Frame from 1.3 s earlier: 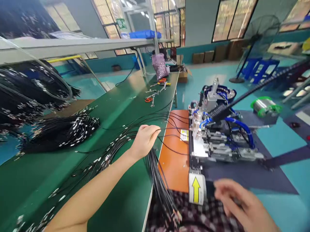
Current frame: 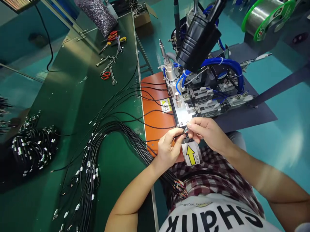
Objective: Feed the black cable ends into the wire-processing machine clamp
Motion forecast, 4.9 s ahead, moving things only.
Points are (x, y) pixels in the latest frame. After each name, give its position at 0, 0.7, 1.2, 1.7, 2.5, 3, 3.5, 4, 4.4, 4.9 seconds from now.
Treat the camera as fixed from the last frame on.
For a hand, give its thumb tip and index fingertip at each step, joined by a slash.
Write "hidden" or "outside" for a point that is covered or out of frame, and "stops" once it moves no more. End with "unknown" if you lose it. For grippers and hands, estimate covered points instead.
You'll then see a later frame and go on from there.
black cable with stripped wire ends: (151, 140) (155, 141) (155, 140) (153, 141) hidden hidden (151, 147) (157, 149) (156, 147) (159, 143)
left hand: (183, 137)/(183, 131) (181, 144)/(190, 138) (182, 144)/(184, 139) (183, 144)/(184, 139) (115, 69)/(112, 66) (163, 172)/(165, 174) (171, 165)/(175, 167) (181, 173)/(183, 168) (185, 154)/(186, 154) (190, 146)/(193, 145)
right hand: (186, 124)/(191, 135) (188, 130)/(193, 140) (188, 131)/(195, 140) (190, 130)/(196, 140) (204, 135)/(197, 133) (207, 152)/(204, 151) (202, 154)/(200, 154) (199, 153)/(197, 153) (201, 148)/(197, 147) (199, 142)/(196, 142)

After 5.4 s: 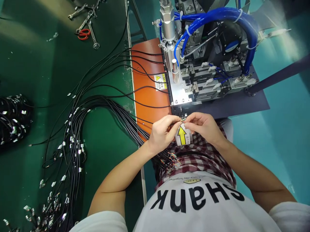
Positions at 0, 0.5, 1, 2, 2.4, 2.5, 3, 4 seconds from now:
left hand: (181, 125)/(181, 123) (187, 123)/(184, 122) (181, 118)/(178, 121) (181, 122)/(178, 122) (182, 122)/(179, 122) (182, 123)/(179, 122) (180, 120)/(179, 122) (180, 120)/(177, 119)

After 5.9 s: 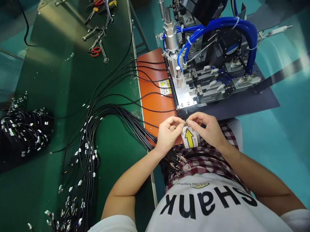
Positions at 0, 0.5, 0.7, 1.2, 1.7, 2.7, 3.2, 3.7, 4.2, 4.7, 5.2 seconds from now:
left hand: (186, 124)/(183, 124) (187, 125)/(184, 125) (185, 125)/(183, 125) (186, 125)/(182, 124) (182, 122)/(180, 124) (187, 126)/(185, 128) (189, 129)/(187, 129) (191, 131)/(188, 131) (190, 133)/(189, 133) (190, 135)/(189, 135) (191, 130)/(188, 132)
right hand: (188, 123)/(188, 124) (187, 124)/(187, 125) (186, 125)/(188, 126) (186, 125)/(187, 128) (186, 126)/(187, 129) (190, 129)/(190, 131) (191, 126)/(192, 127) (191, 127)/(192, 128) (193, 128)/(193, 130) (193, 130)/(193, 131) (194, 127)/(193, 129)

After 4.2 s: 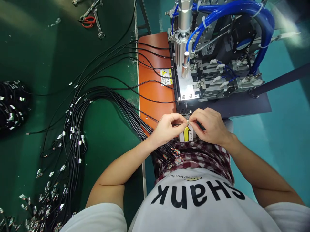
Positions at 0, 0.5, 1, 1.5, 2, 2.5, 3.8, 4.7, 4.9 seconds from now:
black cable with stripped wire ends: (149, 117) (150, 116) (150, 115) (149, 115) (150, 115) (151, 115) (151, 116) (154, 111) (154, 107)
left hand: (189, 126)/(188, 126) (189, 129)/(187, 128) (192, 123)/(187, 125) (193, 122)/(187, 124) (193, 122)/(187, 125) (193, 122)/(188, 124) (192, 121)/(187, 123) (189, 121)/(190, 117) (183, 113)/(185, 112)
right hand: (192, 122)/(192, 124) (192, 124)/(192, 125) (193, 121)/(192, 123) (191, 123)/(191, 124) (190, 123)/(191, 124) (190, 122)/(190, 123) (191, 120)/(189, 119) (194, 119)/(195, 122) (195, 110)/(196, 113)

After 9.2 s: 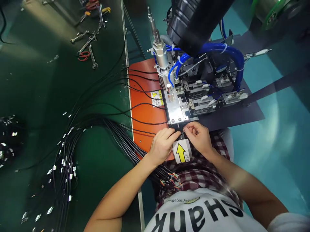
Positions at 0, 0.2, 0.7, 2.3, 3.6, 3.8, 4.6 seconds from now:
left hand: (174, 138)/(180, 133) (174, 138)/(179, 134) (172, 137)/(177, 134) (171, 137)/(174, 136) stops
right hand: (186, 129)/(186, 130) (186, 128)/(187, 131) (217, 97)/(219, 81) (245, 58)/(215, 73) (186, 126)/(187, 128) (185, 127)/(187, 129) (185, 130)/(187, 133)

